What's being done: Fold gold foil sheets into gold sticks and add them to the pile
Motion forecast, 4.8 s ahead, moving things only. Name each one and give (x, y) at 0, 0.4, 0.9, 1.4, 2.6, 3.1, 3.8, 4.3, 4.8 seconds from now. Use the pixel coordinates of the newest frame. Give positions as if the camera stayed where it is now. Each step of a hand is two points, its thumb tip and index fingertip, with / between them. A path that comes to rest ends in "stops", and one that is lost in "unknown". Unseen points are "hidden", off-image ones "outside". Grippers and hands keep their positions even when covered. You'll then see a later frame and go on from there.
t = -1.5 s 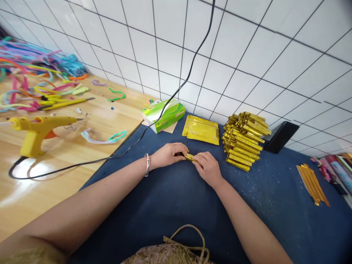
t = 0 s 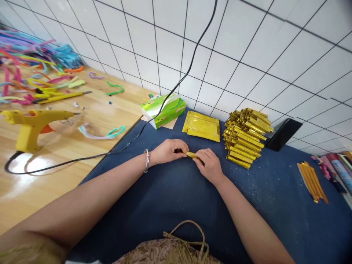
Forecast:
folded gold foil stick: (191, 155) (191, 155) (191, 155) (191, 155) (191, 155) (191, 154) (195, 155) (199, 155) (198, 156)
right hand: (196, 159)/(194, 157) (196, 159)/(193, 157) (196, 159)/(193, 158) (196, 160)/(193, 159) (197, 159)/(194, 156) (197, 159)/(194, 156) (202, 160)/(200, 154) (211, 162)/(209, 158) (212, 162)/(209, 158)

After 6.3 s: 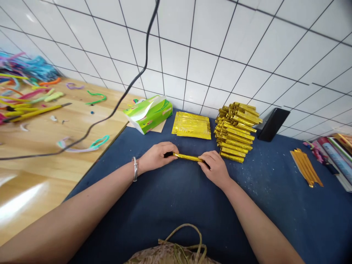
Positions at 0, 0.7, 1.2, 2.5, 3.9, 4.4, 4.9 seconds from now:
left hand: (177, 157)/(179, 155) (178, 159)/(182, 157) (181, 159)/(184, 158) (181, 160)/(182, 160) (178, 160)/(181, 156) (177, 165)/(176, 160) (177, 167)/(175, 164)
right hand: (202, 162)/(198, 159) (200, 163)/(197, 160) (195, 162)/(190, 157) (197, 161)/(194, 155) (196, 164)/(192, 157) (198, 165)/(195, 159) (198, 168)/(194, 161)

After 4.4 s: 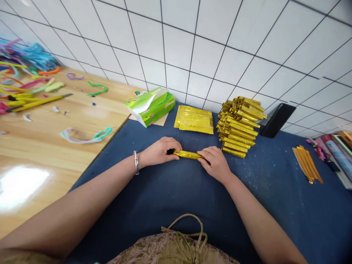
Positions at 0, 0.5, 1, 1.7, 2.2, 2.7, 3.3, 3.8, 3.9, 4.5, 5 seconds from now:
folded gold foil stick: (188, 155) (188, 156) (189, 156) (193, 162) (194, 162) (197, 154) (197, 155) (194, 154) stops
left hand: (180, 158)/(179, 153) (180, 160)/(178, 157) (180, 161)/(179, 160) (190, 166)/(192, 161) (189, 164)/(192, 161) (192, 164)/(194, 151) (188, 161)/(194, 154) (183, 153)/(186, 150) (183, 152)/(186, 149) (181, 152)/(183, 150) (182, 149)/(186, 146)
right hand: (201, 159)/(198, 153) (200, 161)/(197, 155) (200, 161)/(197, 155) (199, 169)/(200, 153) (199, 169)/(196, 157) (203, 158)/(199, 152) stops

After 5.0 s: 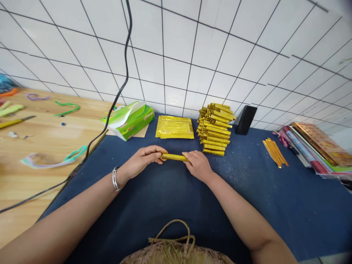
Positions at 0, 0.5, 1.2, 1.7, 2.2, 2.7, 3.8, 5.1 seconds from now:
folded gold foil stick: (175, 157) (175, 158) (222, 99) (220, 104) hidden hidden hidden hidden
gold foil sheet: hidden hidden hidden hidden (174, 127) (175, 130) (165, 158) (163, 168)
left hand: (162, 155)/(167, 152) (165, 157)/(168, 153) (166, 157)/(169, 152) (165, 156)/(169, 153) (165, 155)/(169, 154) (152, 143)/(147, 130) (157, 151)/(159, 139) (148, 169)/(146, 165)
right hand: (186, 161)/(182, 154) (183, 163)/(180, 154) (230, 107)/(228, 98) (229, 100)/(225, 98) (178, 135)/(177, 129) (181, 125)/(181, 130) (186, 172)/(177, 168) (179, 165)/(181, 152)

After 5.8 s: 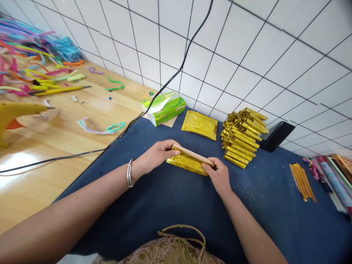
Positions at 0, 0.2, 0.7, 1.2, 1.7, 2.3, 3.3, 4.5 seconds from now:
left hand: (181, 152)/(181, 151) (182, 152)/(183, 154) (180, 150)/(182, 153) (177, 149)/(177, 149) (180, 159)/(182, 157) (181, 164)/(185, 157) (169, 160)/(176, 144) (165, 159)/(173, 144)
right hand: (205, 164)/(205, 164) (207, 163)/(206, 162) (210, 163)/(208, 165) (204, 162)/(204, 168) (201, 162)/(203, 165) (193, 171)/(191, 161) (200, 191)/(195, 178) (203, 192)/(198, 180)

